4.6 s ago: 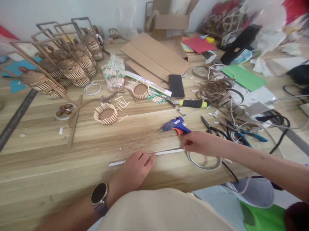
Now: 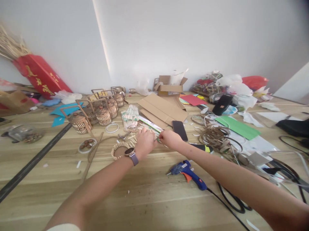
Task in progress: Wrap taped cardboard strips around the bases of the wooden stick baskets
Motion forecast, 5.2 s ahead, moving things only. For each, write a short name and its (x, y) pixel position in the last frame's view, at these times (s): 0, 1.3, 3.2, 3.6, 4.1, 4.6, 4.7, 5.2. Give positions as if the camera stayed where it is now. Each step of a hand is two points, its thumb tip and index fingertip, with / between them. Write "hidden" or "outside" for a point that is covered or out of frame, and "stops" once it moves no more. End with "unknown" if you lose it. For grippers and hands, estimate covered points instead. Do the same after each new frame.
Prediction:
taped cardboard strip: hidden (160, 164) (161, 186) (163, 192) (166, 195) (168, 194) (167, 192) (155, 194)
round wooden stick basket: (144, 134) hidden (147, 160) stops
black scissors: (231, 194) (231, 194) (230, 186) (198, 227) (194, 227) (233, 189) (236, 189) (235, 193)
small cardboard offcut: hidden hidden (166, 179) (170, 182) (174, 189) (161, 172) stops
left hand: (156, 140)/(153, 135) (156, 166)/(157, 176) (159, 187)/(159, 197) (164, 190)/(164, 199) (168, 193)/(168, 203) (167, 191)/(167, 198) (167, 190)/(166, 196) (139, 158)/(138, 160)
right hand: (159, 143)/(159, 139) (166, 168)/(166, 172) (227, 199)/(226, 177) outside/(179, 207) outside/(172, 209) (229, 192)/(230, 182) (234, 190)/(235, 181) (150, 209)/(147, 219)

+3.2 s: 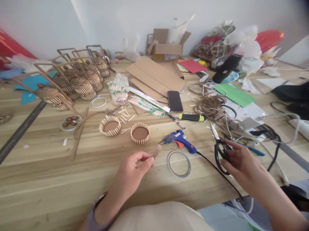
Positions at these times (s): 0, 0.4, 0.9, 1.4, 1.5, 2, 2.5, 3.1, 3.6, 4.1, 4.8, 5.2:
taped cardboard strip: (154, 156) (156, 160) (159, 163) (160, 162) (160, 161) (146, 167) (181, 196) (177, 195) (180, 174) (182, 174) (145, 162) (146, 165)
black scissors: (221, 149) (187, 183) (183, 184) (221, 151) (223, 150) (222, 153) stops
small cardboard offcut: (159, 149) (163, 151) (167, 157) (155, 143) (155, 143) (155, 143) (153, 142) hidden hidden hidden hidden hidden
left hand: (152, 157)/(152, 165) (157, 159)/(157, 165) (161, 161)/(160, 168) (160, 160)/(160, 165) (160, 159)/(159, 163) (125, 133)/(124, 135) (144, 168)/(142, 175) (141, 169)/(140, 176) (139, 166)/(140, 169) (141, 162)/(141, 168) (140, 162)/(143, 166) (140, 165)/(143, 169)
right hand: (215, 159)/(217, 142) (181, 192)/(170, 169) (168, 191)/(164, 172) (217, 153)/(218, 144) (221, 151)/(222, 144) (142, 179)/(139, 185) (155, 143)/(154, 144) (196, 134)/(194, 129) (143, 166)/(145, 175) (145, 161)/(150, 173) (148, 158)/(146, 163) (149, 161)/(147, 167)

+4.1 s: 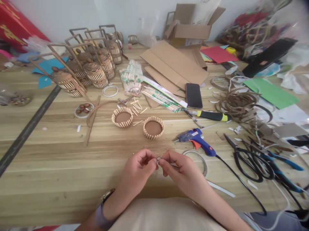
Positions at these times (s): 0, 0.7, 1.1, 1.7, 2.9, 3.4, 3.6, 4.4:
taped cardboard strip: (205, 181) (160, 160) (161, 163) (164, 163) (149, 181) (163, 166) (188, 162) (184, 171)
round wooden stick basket: (154, 128) (154, 128) (154, 128) (154, 128) (154, 128) (154, 128) (154, 128) (154, 149)
left hand: (157, 160)/(156, 166) (155, 160)/(157, 163) (155, 162)/(157, 168) (156, 165)/(158, 170) (129, 169)/(114, 182) (134, 173)/(128, 188) (131, 160)/(129, 162) (146, 153)/(143, 135)
right hand: (160, 159)/(165, 173) (164, 156)/(162, 161) (164, 160)/(162, 165) (167, 160)/(167, 167) unknown

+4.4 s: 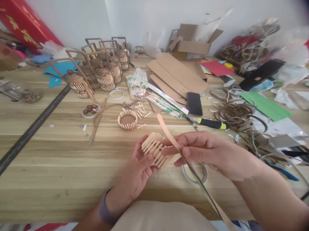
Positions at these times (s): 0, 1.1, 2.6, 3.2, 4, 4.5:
taped cardboard strip: (189, 166) (212, 160) (166, 168) (166, 169) (160, 168) (164, 171)
round wooden stick basket: (157, 151) (148, 145) (151, 146) (153, 148) (154, 151) (146, 152)
left hand: (153, 151)/(148, 136) (134, 140)/(141, 132) (145, 153)/(139, 134) (145, 151)/(142, 136) (146, 151)/(143, 134) (152, 166)/(141, 131)
right hand: (179, 151)/(177, 159) (270, 131)/(253, 132) (170, 170)/(178, 178) (170, 170)/(179, 178) (166, 163)/(170, 170) (165, 169)/(164, 161)

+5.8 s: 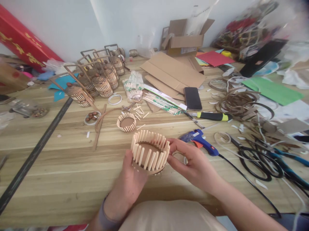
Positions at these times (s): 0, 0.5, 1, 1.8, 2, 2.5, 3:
taped cardboard strip: (154, 171) (154, 162) (157, 169) (140, 172) (143, 172) (146, 184) (152, 165)
round wooden stick basket: (150, 152) (151, 148) (152, 151) (135, 151) (134, 152) (145, 159) (151, 149)
left hand: (130, 147)/(153, 143) (134, 149)/(137, 140) (154, 169)/(144, 139) (135, 172)/(124, 135) (129, 169)/(131, 131) (122, 165)/(146, 141) (130, 148)/(140, 140)
right hand: (167, 155)/(167, 160) (170, 155)/(171, 162) (170, 162)/(169, 169) (174, 164)/(172, 153) (176, 162)/(179, 167) (169, 158)/(171, 164) (170, 157)/(173, 162)

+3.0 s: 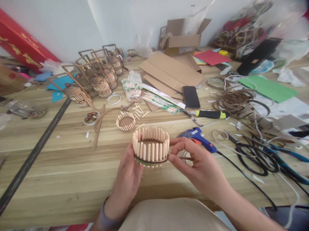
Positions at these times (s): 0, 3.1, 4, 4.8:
taped cardboard strip: (152, 163) (149, 181) (143, 147) (159, 122)
round wooden stick basket: (151, 147) (147, 157) (148, 136) (161, 115)
left hand: (130, 146)/(140, 139) (130, 173)/(146, 149) (150, 157)/(146, 156) (150, 157)/(152, 144)
right hand: (170, 154)/(172, 159) (164, 168)/(163, 152) (158, 143)/(155, 144) (162, 119)/(161, 115)

